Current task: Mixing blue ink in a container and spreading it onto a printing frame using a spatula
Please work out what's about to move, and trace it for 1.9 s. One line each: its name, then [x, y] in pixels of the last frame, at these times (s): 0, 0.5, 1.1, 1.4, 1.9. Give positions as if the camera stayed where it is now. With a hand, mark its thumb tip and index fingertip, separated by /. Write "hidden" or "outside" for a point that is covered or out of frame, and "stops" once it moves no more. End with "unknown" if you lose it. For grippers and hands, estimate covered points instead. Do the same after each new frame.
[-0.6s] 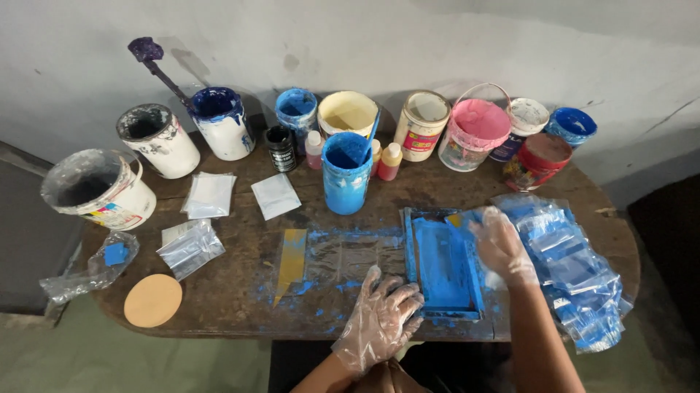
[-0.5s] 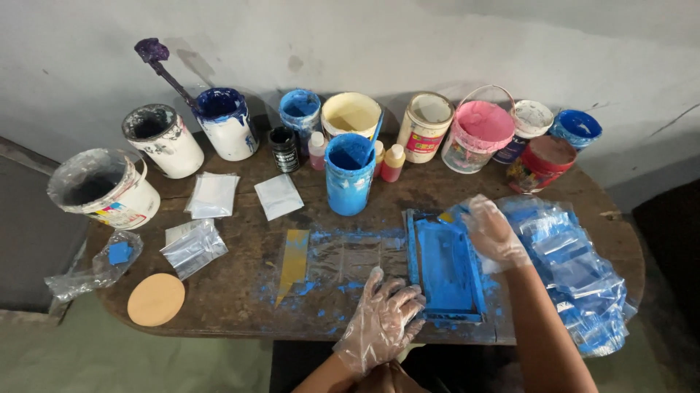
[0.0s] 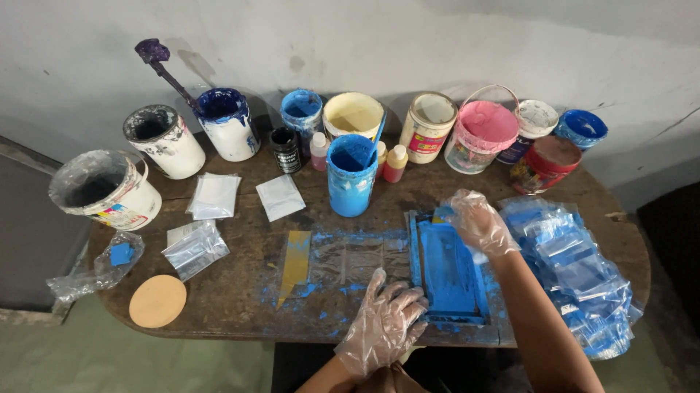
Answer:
blue ink container with stirring stick: [352, 177] [352, 177] [352, 176] [353, 172] [389, 210]
small blue ink-stained wiping wad: [446, 211] [487, 196] [512, 252] [499, 246] [508, 253]
left hand: [423, 325]/[424, 305] [429, 324]/[427, 298] [371, 213]/[323, 168] [378, 201]/[343, 158] [398, 228]/[379, 184]
right hand: [460, 210]/[456, 201] [485, 204]/[480, 193] [510, 258]/[517, 249] [504, 262]/[503, 254] [500, 266]/[512, 246]

